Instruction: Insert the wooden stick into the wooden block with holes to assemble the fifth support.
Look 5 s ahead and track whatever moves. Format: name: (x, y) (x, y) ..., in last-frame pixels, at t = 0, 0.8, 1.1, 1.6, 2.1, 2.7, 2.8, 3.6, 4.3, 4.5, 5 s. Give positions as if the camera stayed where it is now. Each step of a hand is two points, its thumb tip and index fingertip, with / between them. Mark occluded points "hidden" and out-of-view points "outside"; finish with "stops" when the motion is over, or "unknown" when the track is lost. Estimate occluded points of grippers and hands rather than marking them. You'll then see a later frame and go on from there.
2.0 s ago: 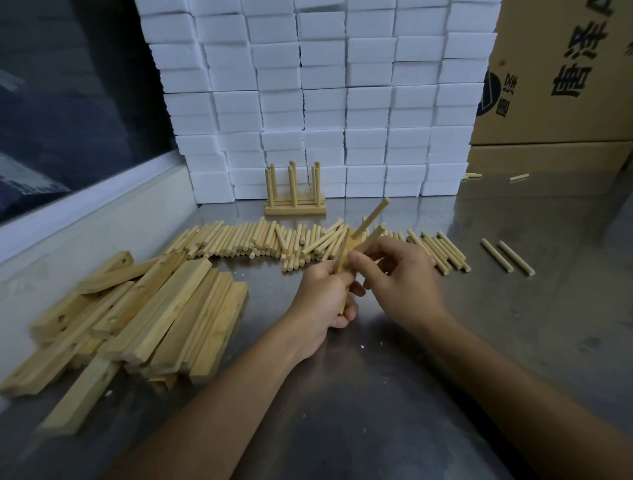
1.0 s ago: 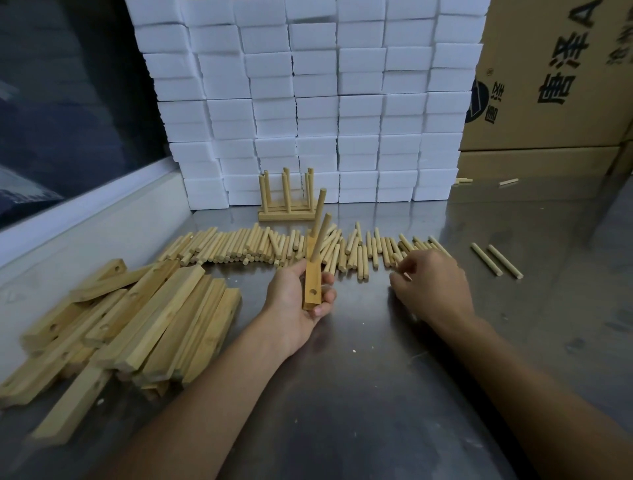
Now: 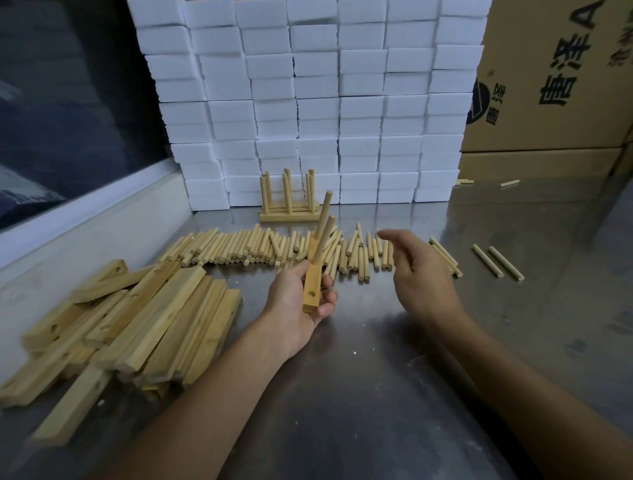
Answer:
wooden block with holes: (314, 274) (314, 275) (314, 276) (312, 276) (309, 275) (311, 273) (310, 274) (313, 268) (304, 262) (304, 262) (299, 224)
thin wooden stick: (322, 240) (325, 240) (325, 239) (322, 239) (319, 239) (322, 239) (319, 240) (328, 243) (323, 235) (322, 233) (309, 197)
thin wooden stick: (394, 257) (385, 261) (393, 269) (344, 271) (331, 292) (335, 276) (337, 277) (332, 268) (345, 261) (355, 252) (341, 201)
left hand: (309, 265)/(326, 272) (311, 265)/(328, 272) (309, 266)/(328, 274) (309, 264)/(331, 270) (306, 266)/(325, 271) (306, 262)/(334, 273) (306, 263)/(331, 274) (305, 264)/(330, 266) (304, 263)/(335, 271) (307, 262)/(326, 264) (308, 276)/(302, 270)
right hand: (397, 241)/(382, 221) (396, 233)/(392, 229) (384, 241)/(375, 238) (341, 275)/(331, 265) (327, 303)/(311, 291) (328, 281)/(320, 284) (331, 279)/(322, 284) (311, 275)/(321, 288) (314, 287)/(328, 292) (332, 279)/(333, 274) (334, 226)/(334, 225)

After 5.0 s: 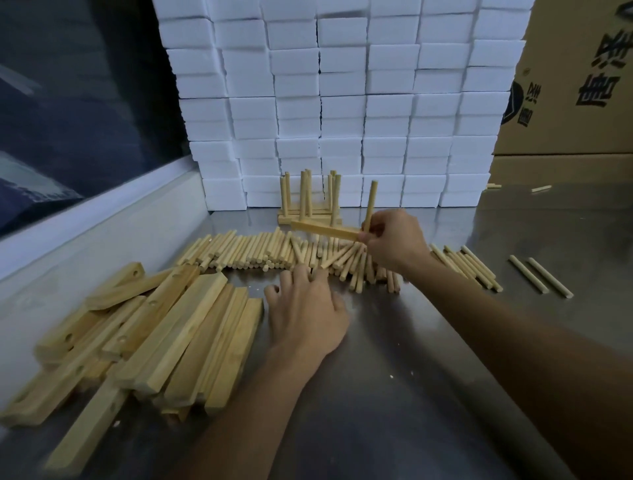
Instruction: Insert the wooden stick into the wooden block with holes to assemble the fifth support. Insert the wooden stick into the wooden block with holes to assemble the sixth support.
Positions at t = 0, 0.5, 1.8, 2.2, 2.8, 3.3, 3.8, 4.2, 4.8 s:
wooden block with holes: (324, 230) (305, 224) (312, 226) stops
wooden block with holes: (235, 353) (235, 353) (257, 343) (255, 347) (357, 317) (362, 315) (365, 313) (357, 303) (360, 302)
thin wooden stick: (335, 200) (307, 202) hidden hidden hidden hidden hidden hidden hidden
thin wooden stick: (370, 206) (333, 202) hidden hidden hidden hidden hidden hidden hidden
left hand: (335, 286)/(327, 279) (337, 284)/(324, 274) (344, 293)/(330, 279) (311, 303)/(288, 276) (356, 270)/(366, 265) (370, 286)/(379, 276) (373, 287)/(373, 274) (357, 283)/(369, 277) (359, 281)/(371, 273)
right hand: (361, 232)/(361, 231) (339, 220)/(340, 218) (405, 273)/(399, 275) (404, 275)/(398, 277) (361, 273)/(368, 254) (377, 270)/(384, 256) (384, 267)/(386, 258) (420, 273)/(425, 264) (438, 286)/(435, 269)

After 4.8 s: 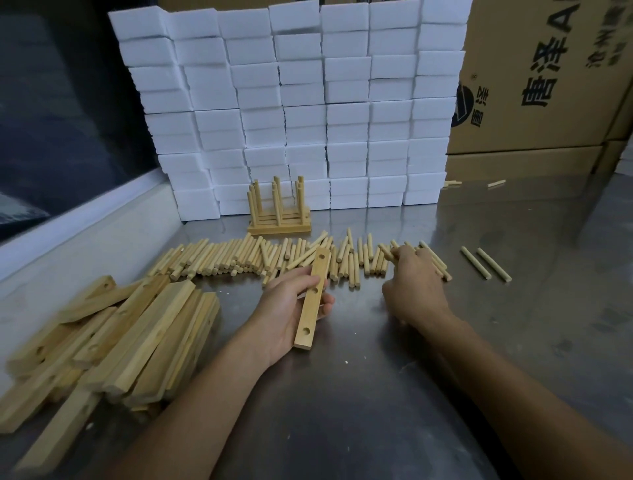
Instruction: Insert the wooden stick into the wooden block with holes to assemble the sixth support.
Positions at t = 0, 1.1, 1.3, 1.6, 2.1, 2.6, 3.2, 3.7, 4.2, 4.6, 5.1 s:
wooden block with holes: (314, 297) (312, 288) (312, 284) (318, 284) (324, 281) (283, 286) (286, 288) (284, 281) (300, 274) (315, 271) (316, 266)
thin wooden stick: (390, 255) (348, 264) (347, 266) (352, 268) (362, 272) (285, 229) (293, 229) (275, 219) (305, 215) (339, 222) (349, 228)
thin wooden stick: hidden hidden hidden hidden hidden hidden (360, 277) (364, 261) (362, 266) (337, 273) (345, 274)
left hand: (319, 279)/(330, 271) (328, 282)/(320, 248) (322, 288)/(321, 249) (324, 290)/(324, 249) (332, 282)/(330, 247) (281, 265)/(293, 265) (284, 266)/(294, 265) (286, 268)/(294, 260) (307, 275)/(313, 271) (317, 276)/(330, 271) (318, 277)/(332, 269)
right hand: (393, 279)/(389, 263) (343, 263)/(338, 252) (347, 265)/(342, 261) (347, 265)/(341, 281) (362, 259)/(349, 272) (355, 275)/(354, 292) (357, 285)/(369, 292) (365, 277)/(360, 271) (350, 251)/(359, 286) (337, 272)/(330, 261) (331, 273)/(331, 269)

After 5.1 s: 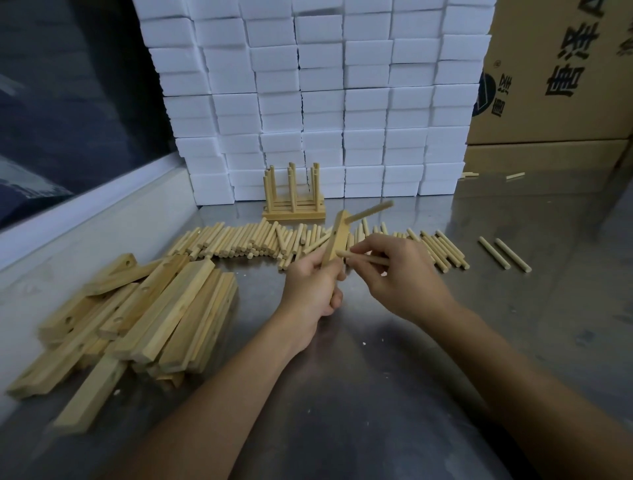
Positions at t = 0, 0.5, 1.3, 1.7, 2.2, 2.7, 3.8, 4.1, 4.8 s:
wooden block with holes: (334, 249) (338, 248) (333, 264) (330, 264) (325, 261) (320, 257) (321, 254) (324, 254) (325, 250)
thin wooden stick: (369, 212) (386, 229) (350, 212) (340, 212) (337, 210) (334, 209) (351, 208) (356, 213) (364, 215)
thin wooden stick: (364, 257) (359, 260) (360, 240) (353, 237) (346, 233) (343, 230) (352, 236) (356, 241) (361, 248)
thin wooden stick: hidden hidden hidden (386, 264) (383, 269) hidden (351, 269) (337, 279) hidden
left hand: (336, 261)/(350, 253) (343, 258)/(363, 252) (335, 262)/(354, 264) (329, 264)/(342, 266) (326, 261)/(341, 264) (320, 254)/(335, 263) (311, 246)/(332, 262) stops
right hand: (350, 256)/(349, 252) (354, 247)/(351, 262) (367, 256)/(358, 256) (369, 270)/(380, 247) (381, 282)/(382, 257) (371, 247)/(368, 266) (336, 276)/(332, 271) (335, 273)/(340, 286) (334, 273)/(340, 297)

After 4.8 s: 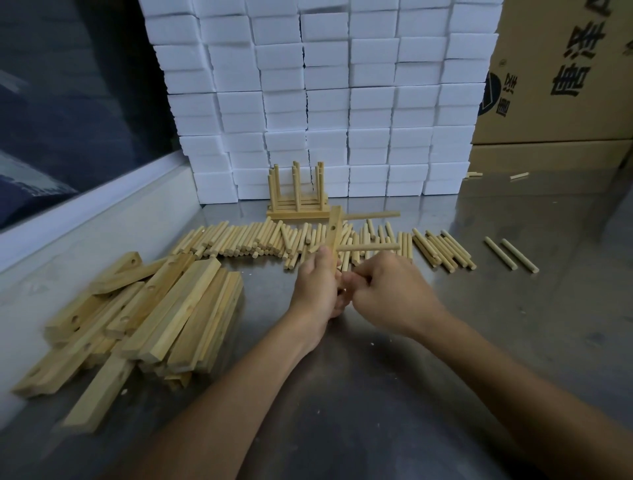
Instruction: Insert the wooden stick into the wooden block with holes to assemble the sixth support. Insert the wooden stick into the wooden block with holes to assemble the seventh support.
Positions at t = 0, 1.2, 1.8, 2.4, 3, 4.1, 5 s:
wooden block with holes: (331, 249) (319, 247) (331, 242) (293, 212) (287, 216) (308, 221) (308, 221)
wooden block with holes: hidden hidden hidden hidden hidden (213, 314) (223, 294)
thin wooden stick: (371, 215) (307, 202) (309, 208) (275, 192) (270, 195) hidden hidden
thin wooden stick: (368, 247) (337, 217) (347, 210) (299, 191) (296, 195) hidden hidden
thin wooden stick: hidden (372, 232) (385, 215) (323, 188) (320, 194) hidden hidden
left hand: (321, 244)/(340, 262) (331, 248)/(347, 255) (290, 242)/(291, 244) (298, 259)/(289, 259) (297, 260)/(287, 259) (302, 264)/(284, 259) (251, 263)/(257, 245)
right hand: (341, 273)/(347, 297) (347, 255)/(351, 272) (377, 244)/(374, 250) (329, 209)/(333, 214) (333, 213)/(327, 210) (390, 240)/(384, 244) (387, 243)/(383, 247)

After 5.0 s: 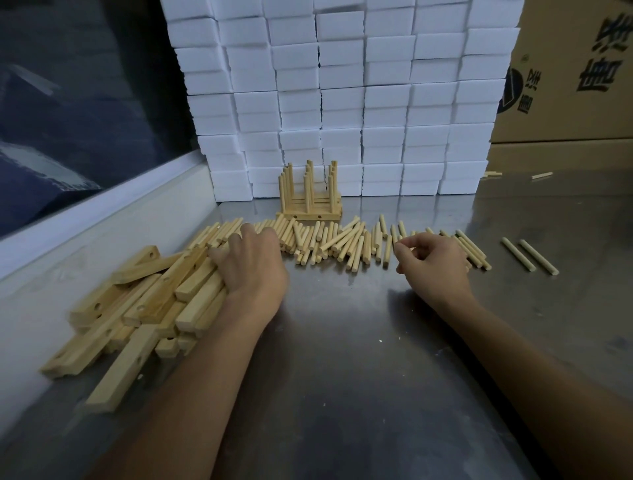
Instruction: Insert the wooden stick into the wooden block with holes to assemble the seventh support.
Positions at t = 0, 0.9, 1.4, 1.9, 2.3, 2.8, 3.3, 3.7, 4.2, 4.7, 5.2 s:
wooden block with holes: (234, 287) (333, 272) (344, 263) (322, 255) (318, 258) (324, 259) (324, 260) (325, 260) (325, 261) (335, 267) (340, 255)
thin wooden stick: hidden hidden hidden hidden hidden (402, 261) (399, 261) (398, 248) (436, 224) (403, 232) (376, 242)
left hand: (263, 258)/(269, 241) (337, 209)/(332, 201) (339, 242)/(343, 242) (316, 240)/(326, 241) (317, 243)/(323, 241) (325, 244)/(329, 244) (328, 246)/(331, 246) (330, 246)/(332, 246) (331, 245)/(333, 247) (346, 243)/(342, 239) (356, 244)/(354, 231)
right hand: (399, 241)/(394, 245) (387, 241)/(384, 245) (343, 259)/(346, 234) (335, 269)/(329, 265) (391, 262)/(398, 259) (406, 267)/(409, 262) (409, 277)/(409, 262) (380, 249)/(399, 222) (427, 215)/(415, 231) (403, 231)/(392, 238) (375, 241)/(366, 229)

